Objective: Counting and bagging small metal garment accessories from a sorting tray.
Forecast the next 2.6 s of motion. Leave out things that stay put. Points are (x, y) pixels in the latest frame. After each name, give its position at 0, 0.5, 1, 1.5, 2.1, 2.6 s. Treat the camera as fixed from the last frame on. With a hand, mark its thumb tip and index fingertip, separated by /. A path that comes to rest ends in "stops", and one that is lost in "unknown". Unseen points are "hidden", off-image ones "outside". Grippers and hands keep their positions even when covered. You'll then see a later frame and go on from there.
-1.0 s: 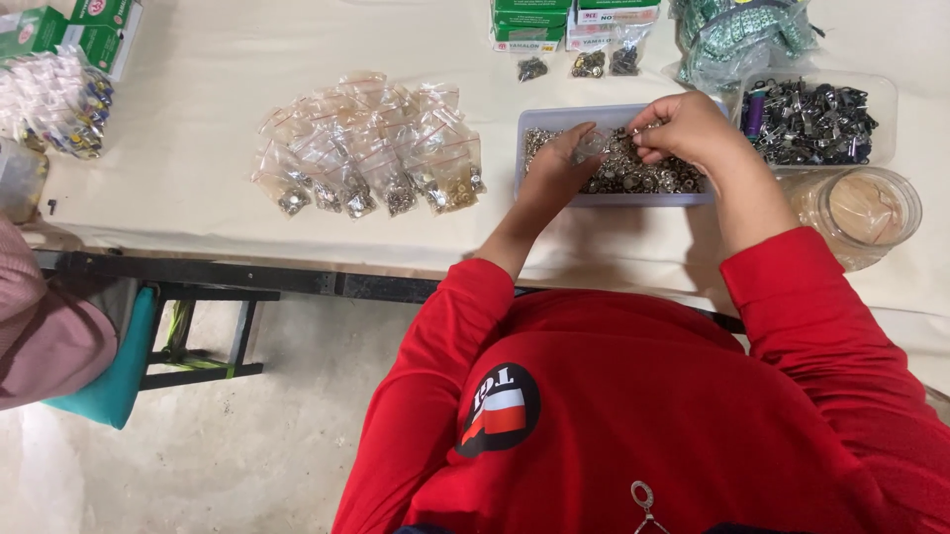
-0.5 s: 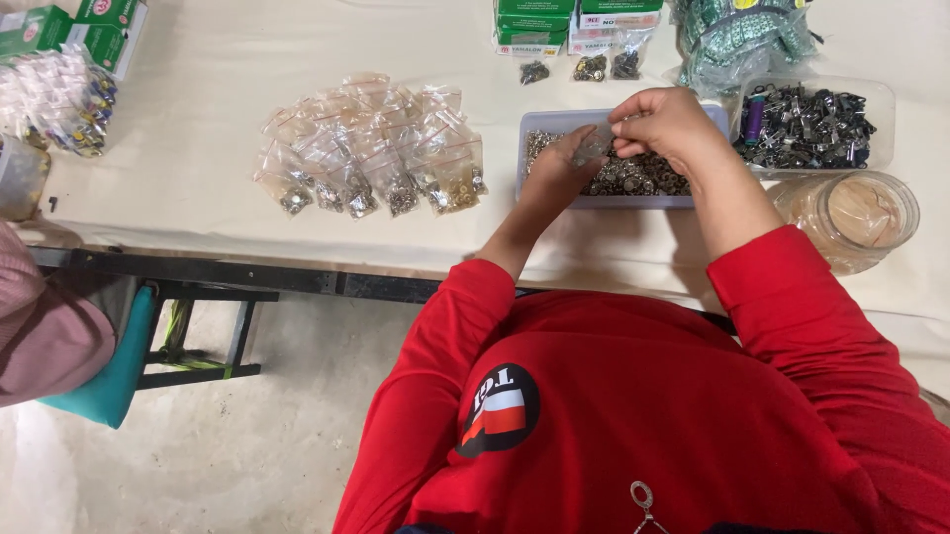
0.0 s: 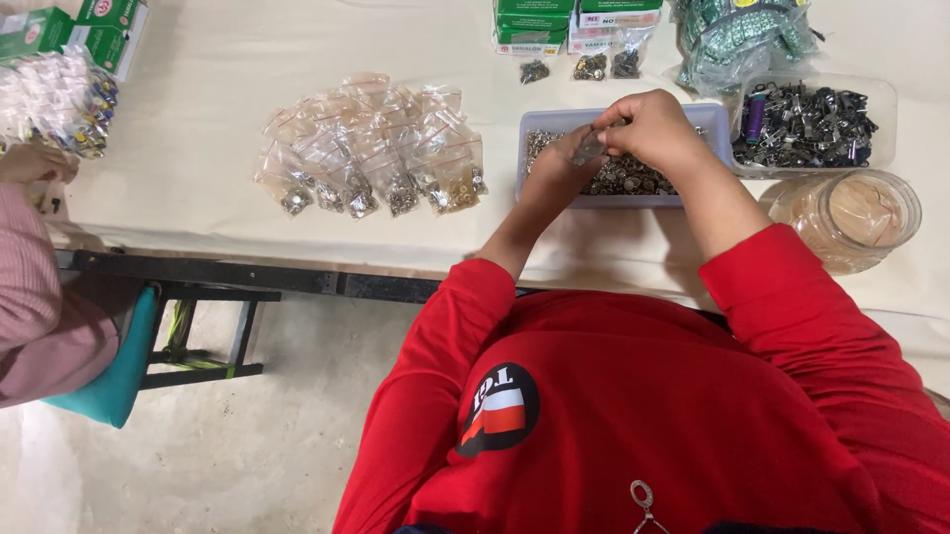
left hand: (597, 160)/(603, 146) (602, 161)/(605, 134) (602, 159)/(602, 134) (602, 159)/(604, 137) (599, 160)/(602, 130) (600, 154)/(596, 124)
right hand: (602, 138)/(596, 129) (606, 132)/(599, 126) (617, 115)/(616, 110) (607, 135)/(596, 130) (609, 129)/(593, 122) (620, 125)/(597, 121)

